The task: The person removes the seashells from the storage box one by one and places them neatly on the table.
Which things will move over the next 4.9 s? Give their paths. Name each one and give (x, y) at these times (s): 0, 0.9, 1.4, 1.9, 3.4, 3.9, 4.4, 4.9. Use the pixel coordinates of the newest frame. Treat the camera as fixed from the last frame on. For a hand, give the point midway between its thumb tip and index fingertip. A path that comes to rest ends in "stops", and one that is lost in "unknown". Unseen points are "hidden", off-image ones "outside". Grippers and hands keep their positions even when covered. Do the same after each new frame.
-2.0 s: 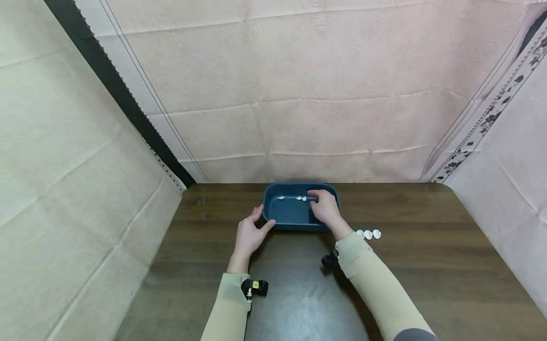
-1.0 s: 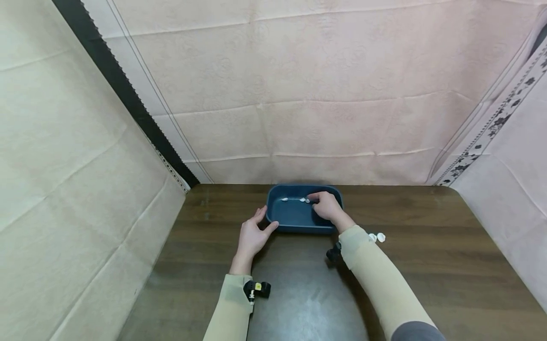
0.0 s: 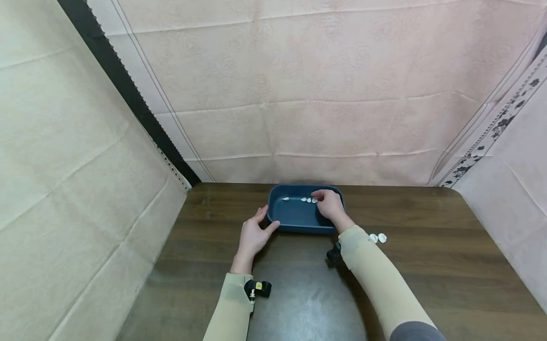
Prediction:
white seashell: (314, 201) (312, 201) (313, 202) (313, 201) (314, 201) (319, 198) (336, 206) (357, 221)
right hand: (314, 198) (309, 201) (312, 200) (313, 200) (313, 204) (317, 198) (333, 206) (355, 222)

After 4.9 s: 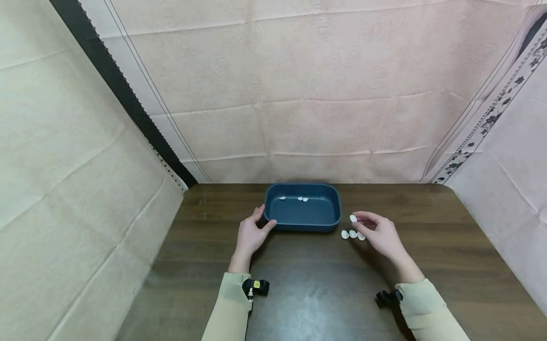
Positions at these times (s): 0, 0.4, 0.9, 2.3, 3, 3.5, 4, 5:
white seashell: (353, 218) (370, 222) (380, 224) (388, 234) stops
right hand: (351, 219) (368, 223) (379, 225) (386, 235) (384, 236) (384, 236) (385, 235) (327, 205)

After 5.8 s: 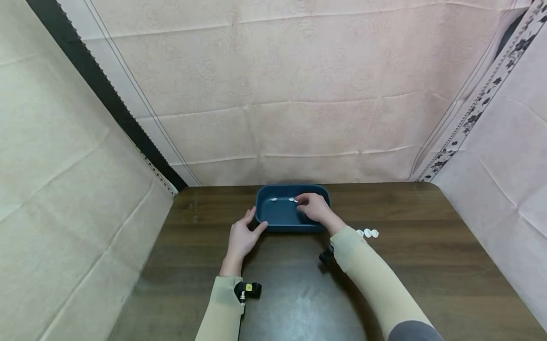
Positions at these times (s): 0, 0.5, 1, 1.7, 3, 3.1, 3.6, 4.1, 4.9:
small white seashell: (296, 201) (296, 200) (295, 202) (293, 204) (296, 195) (300, 196) (339, 209) (377, 224) (382, 233)
right hand: (295, 202) (296, 201) (294, 203) (293, 205) (294, 197) (299, 198) (338, 209) (375, 225) (380, 234)

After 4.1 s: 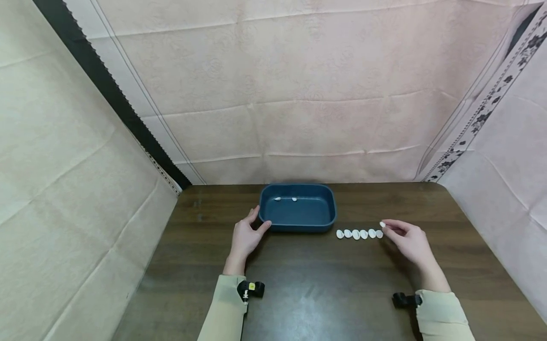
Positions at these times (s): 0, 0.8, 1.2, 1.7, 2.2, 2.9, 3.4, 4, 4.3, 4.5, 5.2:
right hand: (380, 225) (385, 234) (385, 236) (385, 236) (381, 219) (297, 204) (294, 199) (291, 202) stops

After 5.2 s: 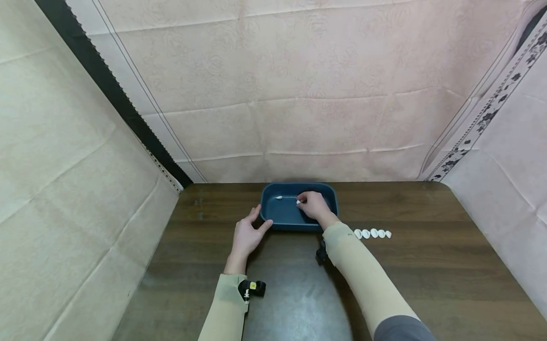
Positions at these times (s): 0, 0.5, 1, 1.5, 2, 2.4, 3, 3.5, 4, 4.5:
tiny white seashell: (298, 202) (298, 201) (302, 195) (338, 206) (383, 228) (397, 233) stops
right hand: (295, 202) (295, 201) (300, 195) (335, 206) (379, 228) (393, 234) stops

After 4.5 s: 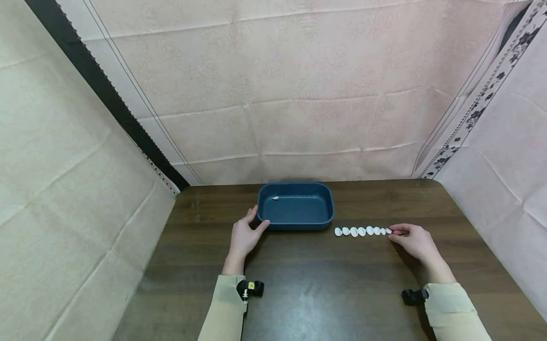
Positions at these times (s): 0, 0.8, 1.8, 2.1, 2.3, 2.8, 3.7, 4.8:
right hand: (388, 234) (313, 205) (276, 200) stops

